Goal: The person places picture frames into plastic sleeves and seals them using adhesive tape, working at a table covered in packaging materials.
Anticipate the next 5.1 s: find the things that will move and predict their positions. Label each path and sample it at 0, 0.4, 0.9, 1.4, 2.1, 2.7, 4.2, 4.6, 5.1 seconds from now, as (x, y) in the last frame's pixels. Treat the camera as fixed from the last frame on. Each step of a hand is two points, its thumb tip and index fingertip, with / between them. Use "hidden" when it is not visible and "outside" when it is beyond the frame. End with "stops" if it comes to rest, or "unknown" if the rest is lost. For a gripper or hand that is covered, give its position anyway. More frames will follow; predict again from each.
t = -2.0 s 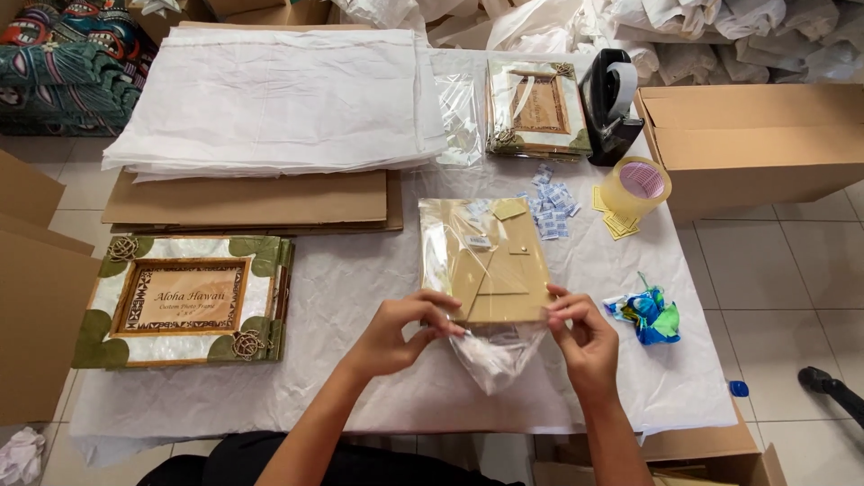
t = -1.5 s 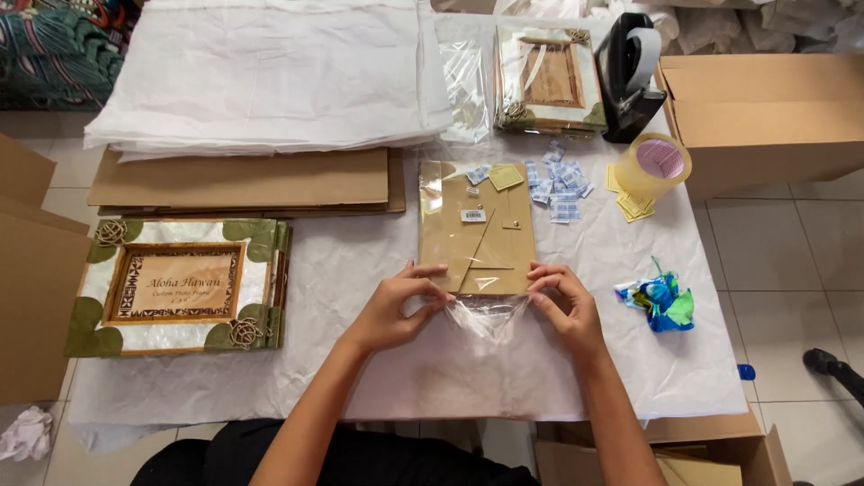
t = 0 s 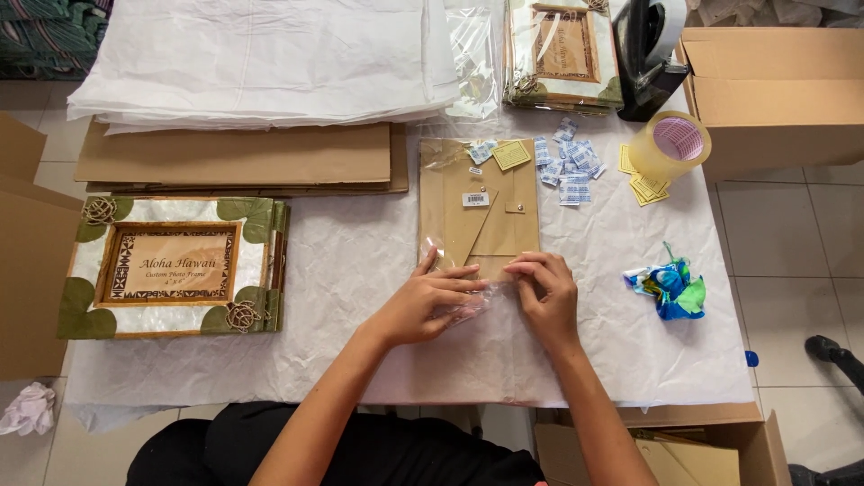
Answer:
left hand: (472, 314)/(484, 307) (468, 307)/(475, 298) (440, 304)/(428, 288) (456, 302)/(455, 297) (448, 260)/(447, 244) (440, 254)/(450, 241) (506, 276)/(500, 239) stops
right hand: (517, 271)/(507, 273) (501, 313)/(492, 293) (503, 301)/(502, 300) (501, 306)/(497, 302) (504, 259)/(512, 252) (504, 248)/(510, 246) (689, 45)/(680, 55) (728, 25)/(739, 22) (685, 75)/(685, 88)

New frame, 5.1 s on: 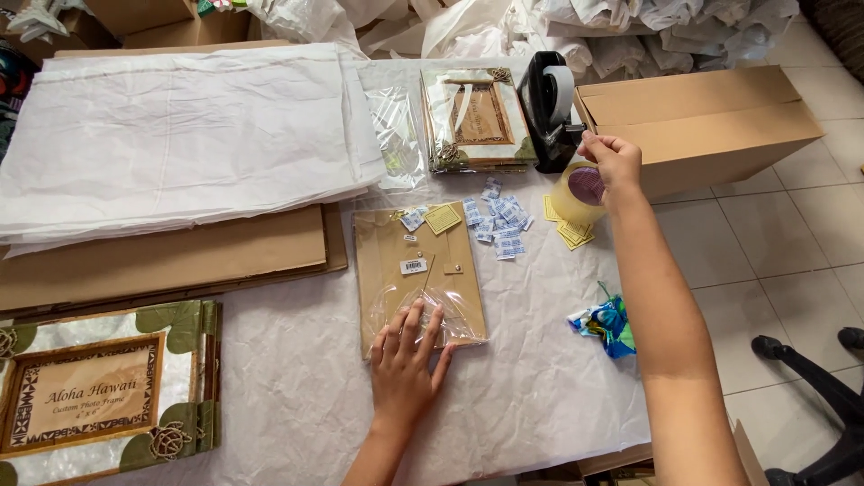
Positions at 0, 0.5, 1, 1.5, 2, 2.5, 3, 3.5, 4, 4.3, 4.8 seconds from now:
left hand: (452, 343)/(438, 308) (453, 343)/(439, 307) (453, 343)/(439, 309) (451, 350)/(435, 313) (449, 350)/(424, 310) (450, 350)/(424, 310) (449, 351)/(424, 311) (449, 351)/(424, 311) (443, 352)/(419, 312) (384, 349)/(346, 322) (400, 351)/(382, 314)
right hand: (583, 132)/(585, 142) (569, 134)/(575, 141) (584, 141)/(584, 138) (506, 211)/(497, 201) (412, 285)/(412, 272) (421, 291)/(415, 270) (420, 294)/(434, 265) (412, 286)/(432, 265) (457, 257)/(468, 243) (468, 319)/(482, 296) (426, 385)/(439, 313)

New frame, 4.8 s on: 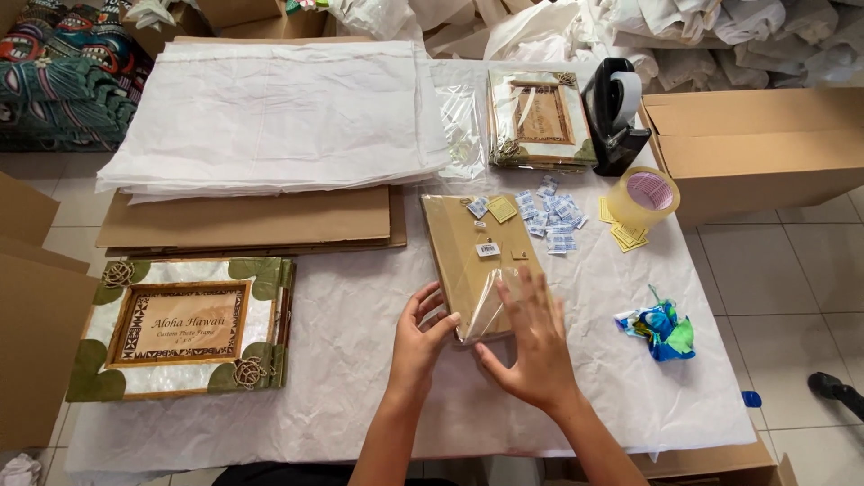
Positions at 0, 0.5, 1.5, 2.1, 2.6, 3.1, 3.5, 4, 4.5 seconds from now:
picture frame in clear plastic sleeve: (486, 265) (503, 254) (542, 109) stops
empty clear plastic sleeve: (458, 127) (458, 127) (458, 127) (458, 127) (458, 127) (458, 127) (458, 125) (439, 195) (459, 256)
left hand: (456, 315)/(440, 283) (485, 312)/(464, 273) (479, 326)/(485, 310) (477, 324)/(483, 310) (475, 324)/(481, 310) (473, 325)/(481, 312) (471, 325)/(478, 312) (451, 311)/(439, 286) (427, 322)/(437, 306)
right hand: (476, 349)/(496, 283) (520, 307)/(517, 281) (561, 130)/(556, 133) (548, 131)/(556, 130) (571, 144)/(566, 148) (475, 189)/(471, 166) (441, 180)/(445, 175) (473, 237)/(463, 229) (496, 315)/(480, 303)

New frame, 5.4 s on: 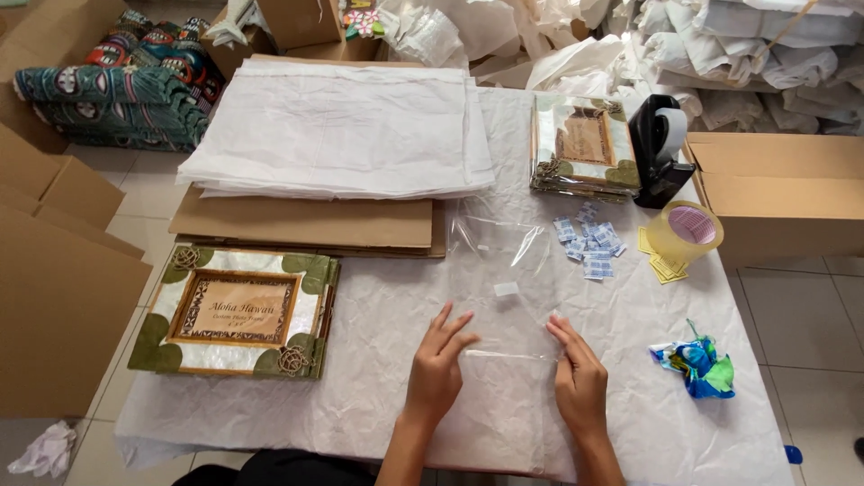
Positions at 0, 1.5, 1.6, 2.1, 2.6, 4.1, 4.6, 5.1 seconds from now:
green and white Aloha Hawaii picture frame: (232, 309) (234, 305) (232, 308) (222, 312) (473, 293) (514, 319) (569, 362) (581, 420)
empty clear plastic sleeve: (504, 278) (502, 275) (502, 275) (502, 275) (502, 275) (498, 235) (510, 234) (521, 250)
left hand: (454, 344)/(476, 340) (465, 339)/(480, 334) (463, 340)/(481, 331) (460, 340)/(480, 330) (452, 342)/(442, 324) (452, 355)/(465, 351) (496, 318)/(498, 281) (484, 303)/(507, 279)
right hand: (567, 357)/(546, 325) (275, 378)/(258, 329) (277, 369)/(260, 331) (274, 338)/(263, 331) (524, 365)/(496, 341) (561, 364)/(561, 342) (634, 421)/(618, 388) (653, 461)/(637, 446)

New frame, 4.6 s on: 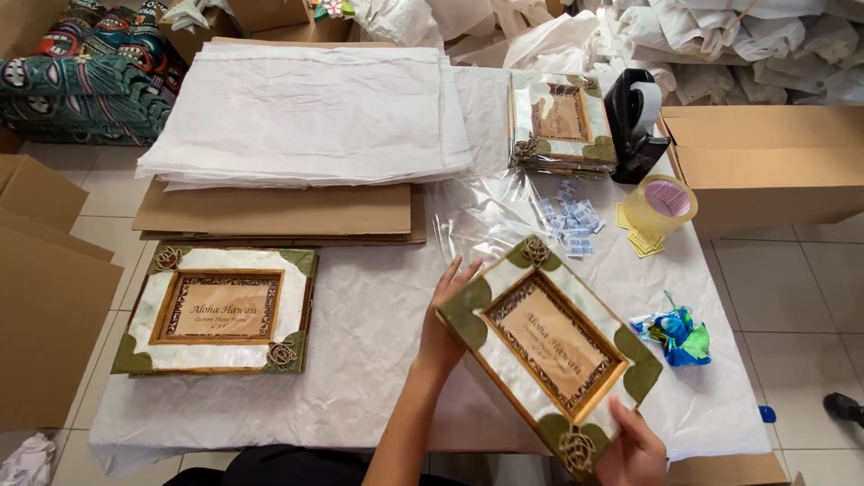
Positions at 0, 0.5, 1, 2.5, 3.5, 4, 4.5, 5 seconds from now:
green and white Aloha Hawaii picture frame: (551, 344) (566, 400) (568, 376) (553, 353) (550, 349) (554, 348) (557, 350) (556, 362)
empty clear plastic sleeve: (489, 220) (500, 236) (484, 232) (463, 227) (470, 220) stops
left hand: (477, 305)/(477, 268) (465, 291)/(486, 266) (471, 292)/(495, 279) (457, 301)/(456, 293) (454, 301)/(454, 291) (449, 299)/(444, 283) (472, 291)/(465, 267) (465, 287)/(455, 265)
right hand: (615, 398)/(600, 367) (635, 435)/(620, 421) (632, 415)/(620, 395) (604, 397)/(594, 375) (590, 402)/(591, 368) (584, 402)/(590, 373) (586, 401)/(590, 373) (591, 420)/(586, 385)

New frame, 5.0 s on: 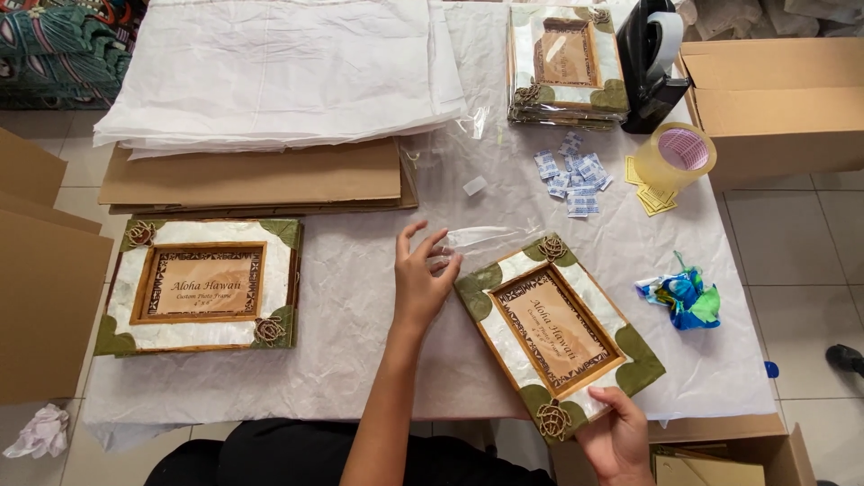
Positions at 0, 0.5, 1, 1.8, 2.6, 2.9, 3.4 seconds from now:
green and white Aloha Hawaii picture frame: (556, 329) (568, 343) (555, 336) (564, 344) (573, 337) (593, 349) (587, 366)
empty clear plastic sleeve: (470, 182) (472, 187) (491, 192) (488, 199) (481, 193) (480, 194) (477, 202)
left hand: (460, 256)/(448, 232) (449, 250)/(444, 231) (472, 280)/(465, 259) (478, 275)/(482, 266) (482, 267)/(484, 262) (477, 265)/(479, 257) (472, 278)/(439, 235)
right hand: (591, 389)/(588, 352) (584, 396)/(580, 374) (563, 391)/(567, 360) (574, 404)/(592, 376) (598, 390)/(593, 388) (631, 392)/(623, 384) (640, 396)/(621, 380)

